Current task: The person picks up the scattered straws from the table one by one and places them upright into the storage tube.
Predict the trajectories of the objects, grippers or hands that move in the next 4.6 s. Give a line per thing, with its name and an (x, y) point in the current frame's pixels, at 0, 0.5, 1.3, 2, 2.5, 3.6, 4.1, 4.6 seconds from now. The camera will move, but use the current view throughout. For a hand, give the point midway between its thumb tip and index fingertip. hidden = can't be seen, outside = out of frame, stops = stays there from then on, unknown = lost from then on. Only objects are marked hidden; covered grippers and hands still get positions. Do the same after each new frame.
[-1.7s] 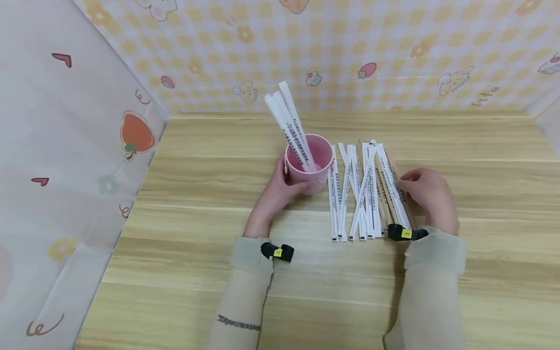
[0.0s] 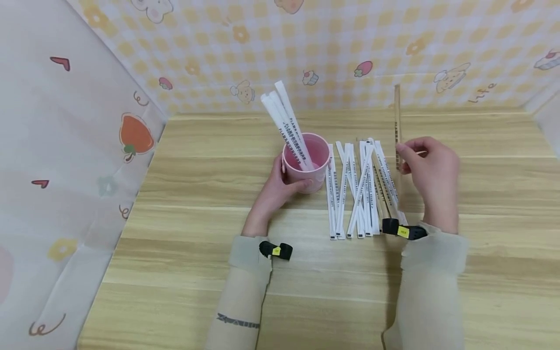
brown paper-wrapped straw: (398, 144) (383, 117) (365, 104) (329, 120) (326, 125) (300, 126) stops
right hand: (401, 146) (379, 127) (357, 115) (328, 133) (325, 139) (384, 154) (383, 173) (380, 175)

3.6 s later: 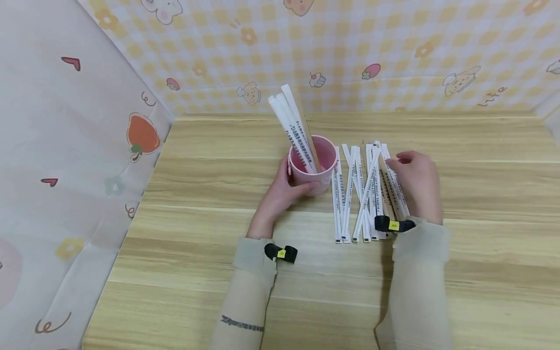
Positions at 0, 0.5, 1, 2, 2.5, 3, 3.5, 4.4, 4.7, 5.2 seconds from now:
white paper-wrapped straw: (397, 190) (395, 187) (391, 184) (408, 124) (408, 111) (365, 123) (352, 124) (338, 127) (334, 129) (321, 127)
right hand: (391, 157) (390, 176) (387, 179) (406, 125) (399, 111) (361, 118) (347, 125) (332, 138) stops

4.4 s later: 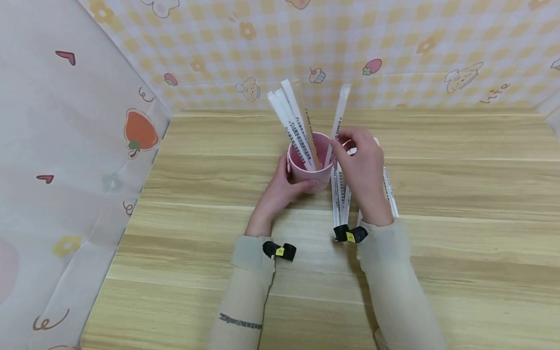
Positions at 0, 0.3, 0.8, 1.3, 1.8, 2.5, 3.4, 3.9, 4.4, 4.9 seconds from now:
white paper-wrapped straw: (338, 124) (334, 127) (321, 124) stops
white paper-wrapped straw: (387, 181) (387, 181) (387, 181) (387, 181) (387, 181) (387, 181) (385, 177) (389, 174) (401, 162) (416, 130)
right hand: (332, 136) (330, 138) (329, 139) (346, 137) (378, 137) (385, 159) (380, 171) (386, 167) (400, 152) (415, 126)

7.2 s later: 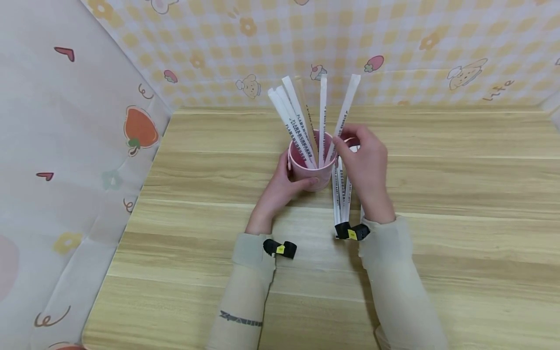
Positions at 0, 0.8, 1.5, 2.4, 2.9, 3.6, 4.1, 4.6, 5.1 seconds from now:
brown paper-wrapped straw with black mark: hidden hidden hidden (380, 184) (380, 183) (384, 178) (393, 160) (403, 129) (411, 110)

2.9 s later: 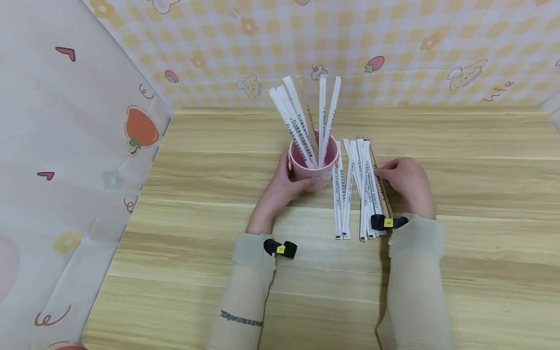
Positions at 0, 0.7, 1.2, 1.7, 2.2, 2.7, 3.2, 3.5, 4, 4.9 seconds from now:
brown paper-wrapped straw with black mark: (381, 183) (384, 178) (394, 160) (404, 130) (412, 110) (410, 104) (399, 106) (373, 114) (342, 123) (335, 129)
right hand: (379, 173) (383, 171) (394, 152) (406, 126) (414, 111) (407, 111) (392, 112) (370, 117) (338, 131) (332, 138)

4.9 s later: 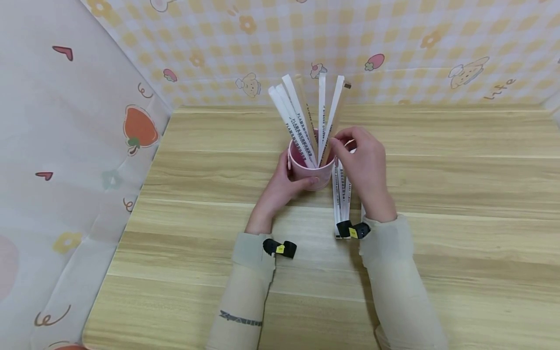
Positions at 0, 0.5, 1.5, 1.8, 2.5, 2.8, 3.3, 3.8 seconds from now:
brown paper-wrapped straw: (379, 187) (379, 187) (379, 187) (379, 187) (379, 187) (377, 181) (378, 179) (383, 172)
right hand: (331, 137) (336, 135) (366, 140) (371, 152) (374, 170) (370, 176) (373, 173) (379, 166)

